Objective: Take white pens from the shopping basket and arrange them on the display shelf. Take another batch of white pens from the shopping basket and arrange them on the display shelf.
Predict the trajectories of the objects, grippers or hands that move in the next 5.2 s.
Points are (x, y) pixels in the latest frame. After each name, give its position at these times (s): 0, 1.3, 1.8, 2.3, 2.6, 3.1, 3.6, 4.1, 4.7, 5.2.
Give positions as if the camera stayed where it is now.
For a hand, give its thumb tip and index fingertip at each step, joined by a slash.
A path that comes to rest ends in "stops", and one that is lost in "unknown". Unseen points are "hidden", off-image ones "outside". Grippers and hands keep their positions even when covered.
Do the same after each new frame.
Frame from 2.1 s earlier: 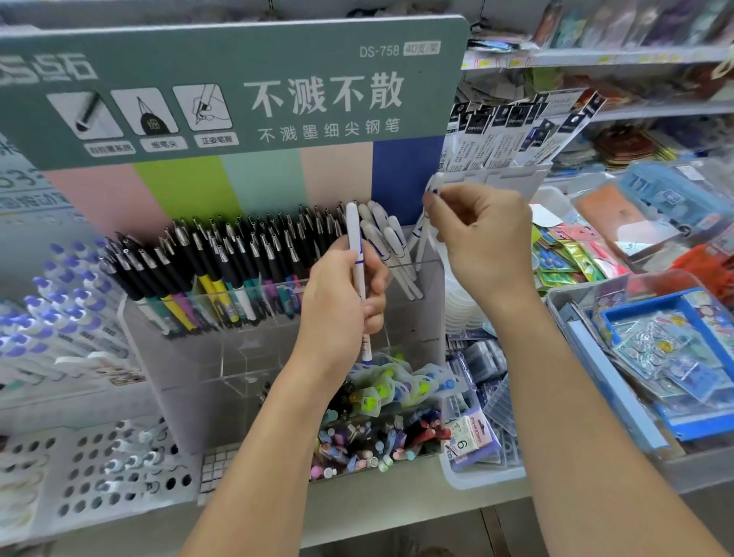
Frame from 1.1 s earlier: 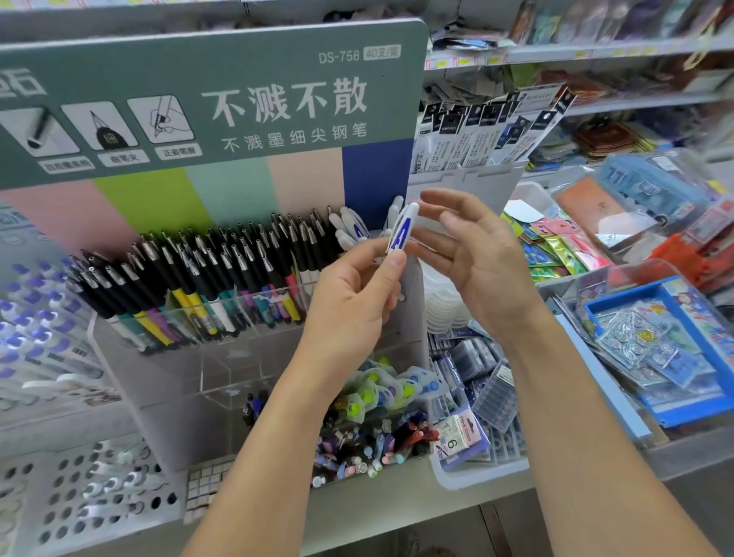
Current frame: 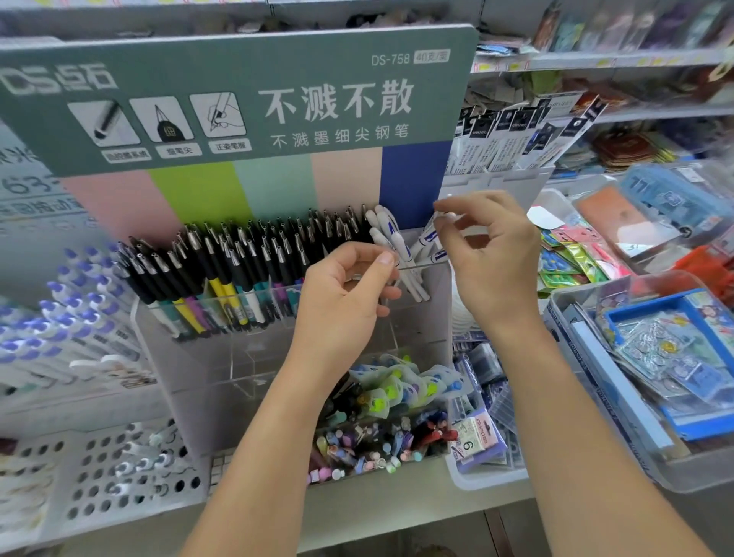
left hand: (382, 254)/(394, 257) outside outside outside outside outside outside outside outside outside
right hand: (439, 215)/(437, 198) outside outside outside outside outside outside outside outside outside

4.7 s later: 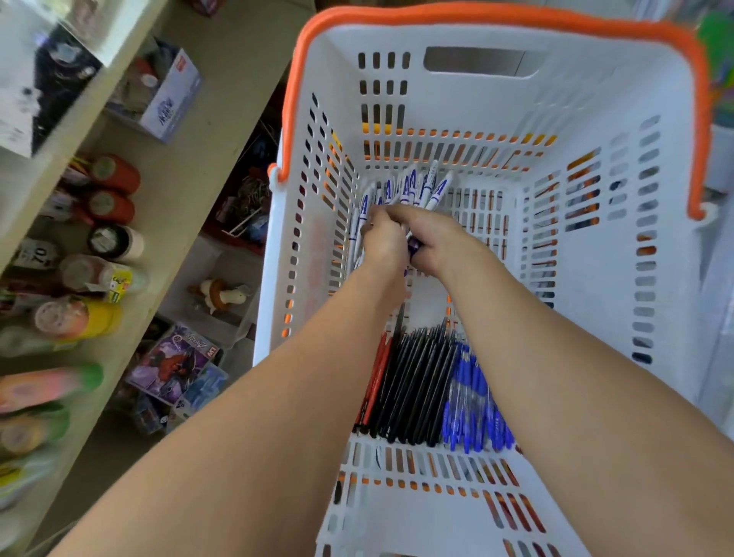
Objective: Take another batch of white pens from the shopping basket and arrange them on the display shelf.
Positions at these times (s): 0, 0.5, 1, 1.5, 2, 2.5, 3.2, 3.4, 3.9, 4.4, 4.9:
bunch of white pens: (411, 212) (422, 263) (392, 267) (437, 279) (436, 337) outside hidden hidden hidden hidden hidden
left hand: (374, 204)/(403, 214) (457, 227)/(441, 263) (423, 258)/(424, 251) (495, 267)/(486, 276) (486, 378)/(503, 378) unknown
right hand: (368, 215)/(374, 218) (396, 272)/(392, 276) (443, 305)/(466, 256) (567, 310)/(485, 297) (508, 234)/(516, 146) unknown

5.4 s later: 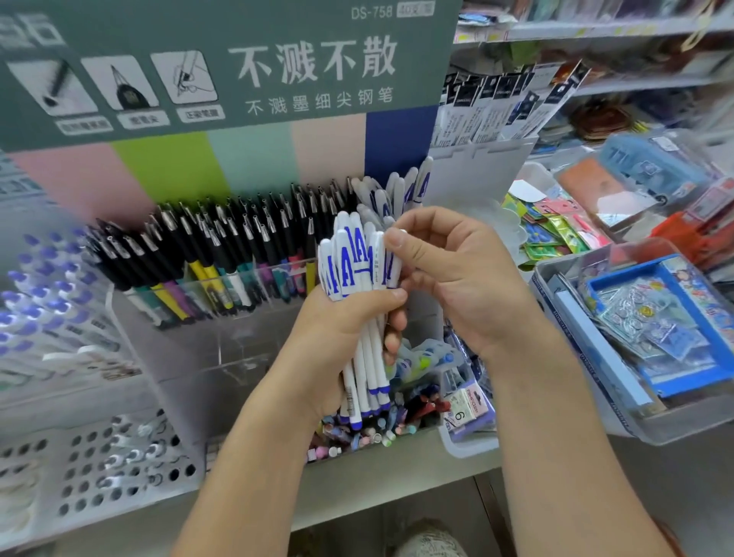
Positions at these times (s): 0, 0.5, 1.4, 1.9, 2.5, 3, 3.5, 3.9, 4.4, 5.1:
bunch of white pens: (358, 316) (326, 309) (331, 298) (359, 293) (324, 291) (345, 285) (350, 295) (322, 298) (346, 288) (347, 312)
white pen with blue clip: (388, 287) (413, 240) (403, 212) hidden hidden hidden hidden hidden hidden hidden
white pen with blue clip: hidden hidden hidden (389, 269) (419, 213) (417, 206) hidden hidden hidden hidden
white pen with blue clip: hidden hidden hidden hidden hidden hidden (405, 257) (467, 181) (418, 205) hidden
left hand: (405, 292)/(408, 291) (363, 297)/(363, 276) (362, 254)/(363, 260) (411, 257)/(417, 271) (367, 260)/(362, 262) (380, 251)/(378, 258) (382, 258)/(392, 257) (352, 270)/(353, 267) (377, 266)/(384, 258) (387, 289)/(390, 297)
right hand: (390, 239)/(393, 238) (457, 167)/(454, 155) (417, 183)/(421, 180) (386, 229)/(390, 244) (428, 168)/(435, 171) (432, 177)/(433, 194) (413, 193)/(403, 219) (505, 125)/(492, 142) (420, 181)/(430, 183) (371, 251)/(379, 260)

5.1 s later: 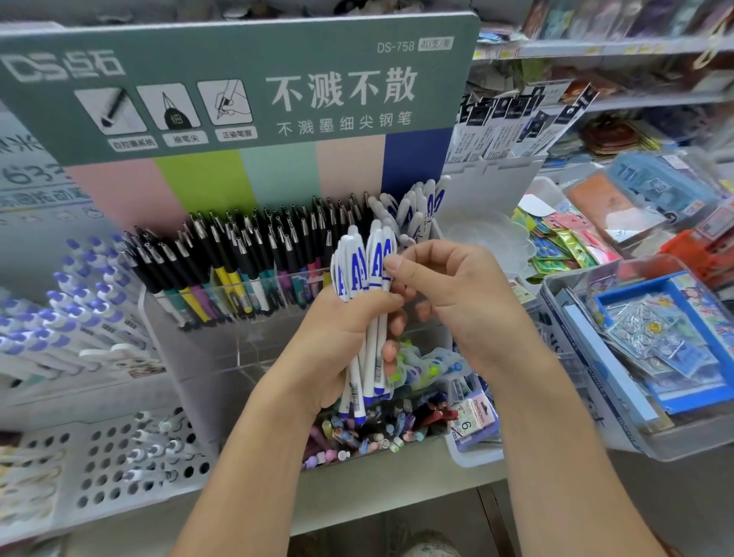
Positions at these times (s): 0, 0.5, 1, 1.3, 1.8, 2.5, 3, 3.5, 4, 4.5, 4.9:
bunch of white pens: (362, 319) (362, 320) (344, 309) (347, 305) (372, 304) (342, 307) (351, 299) (353, 295) (370, 302) (341, 298) (347, 302)
white pen with blue clip: (384, 304) (390, 308) (482, 177) (425, 245) hidden hidden hidden hidden hidden hidden hidden
white pen with blue clip: hidden hidden hidden hidden (393, 301) (511, 191) (481, 206) (434, 216) hidden hidden hidden
white pen with blue clip: hidden hidden hidden hidden hidden hidden hidden hidden (394, 294) (503, 194) (441, 211)
left hand: (401, 299)/(404, 306) (414, 295)/(412, 307) (384, 276)/(381, 283) (387, 265)/(382, 279) (418, 275)/(410, 288) (374, 259)/(372, 273) (385, 251)/(380, 265) (380, 250)/(384, 259) (419, 274)/(421, 292) (374, 252)/(366, 277) (359, 247)/(378, 270)
right hand: (388, 263)/(394, 271) (402, 257)/(400, 237) (507, 150)/(529, 126) (436, 208)/(437, 187) (404, 255)/(404, 243) (555, 158)/(550, 170) (518, 181)/(513, 190) (435, 215)/(442, 197) (402, 250)/(396, 270) (532, 162)/(533, 174) (434, 206)/(448, 195)

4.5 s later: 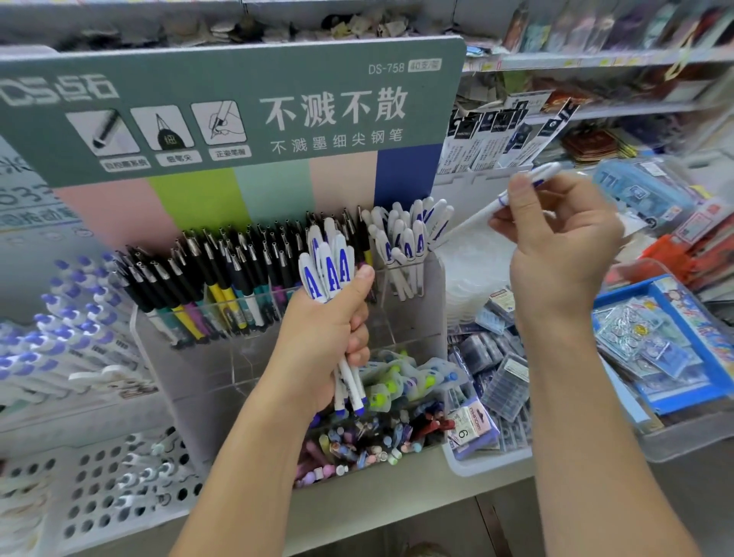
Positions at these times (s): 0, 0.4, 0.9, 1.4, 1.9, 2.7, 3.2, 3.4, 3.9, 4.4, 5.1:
bunch of white pens: (337, 312) (343, 316) (349, 319) (364, 327) (347, 315) (355, 308) (336, 315) (332, 313) (153, 390) (90, 425) (80, 403)
white pen with blue clip: (493, 207) (433, 223) (428, 237) hidden hidden hidden hidden hidden hidden hidden hidden
white pen with blue clip: hidden hidden hidden (393, 312) (464, 213) (437, 244) hidden hidden hidden hidden hidden
white pen with blue clip: hidden hidden hidden hidden hidden (383, 307) (464, 257) (463, 240) (140, 352) (60, 395) (68, 445)
left hand: (369, 266)/(361, 291) (354, 261)/(373, 283) (371, 270)/(377, 287) (405, 282)/(418, 305) (363, 244)/(373, 287) (390, 256)/(402, 285) (356, 262)/(373, 294) (349, 258)/(360, 290) (164, 338)/(185, 345) (95, 369)/(129, 372) (98, 355)/(112, 358)
right hand: (520, 176)/(522, 188) (426, 219)/(439, 208) (421, 222)/(430, 218) (404, 260)/(400, 278) (495, 177)/(489, 188) (395, 259)/(389, 275) (497, 213)/(500, 215) (502, 192)/(508, 193) (247, 250)/(250, 249) (152, 331)/(145, 325) (168, 341)/(190, 304)

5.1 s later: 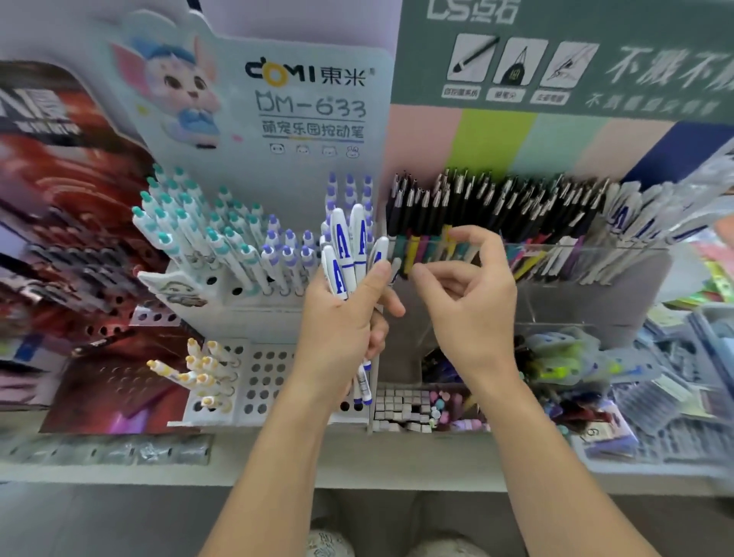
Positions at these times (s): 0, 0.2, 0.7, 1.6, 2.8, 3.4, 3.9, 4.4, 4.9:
bunch of white pens: (354, 299) (372, 296) (332, 290) (342, 303) (344, 300) (351, 311) (395, 307) (325, 293) (347, 302)
white pen with blue clip: hidden (408, 274) (463, 269) (410, 297) (478, 313) stops
white pen with blue clip: hidden hidden hidden hidden (471, 269) (420, 299) (475, 307) stops
white pen with blue clip: hidden hidden hidden hidden hidden hidden (417, 287) (473, 230) (411, 281)
left hand: (382, 261)/(380, 268) (413, 258)/(412, 271) (357, 244)/(365, 263) (364, 252)/(366, 267) (356, 244)/(360, 277) (362, 248)/(370, 285) (414, 251)/(426, 274) (327, 242)/(343, 268) (347, 258)/(369, 270)
right hand: (419, 265)/(444, 237) (403, 244)/(397, 252) (471, 202)/(465, 203) (405, 266)/(406, 261) (450, 234)/(453, 210) (414, 270)/(414, 262) (431, 237)/(423, 247) (501, 196)/(496, 188) (422, 266)/(424, 245)

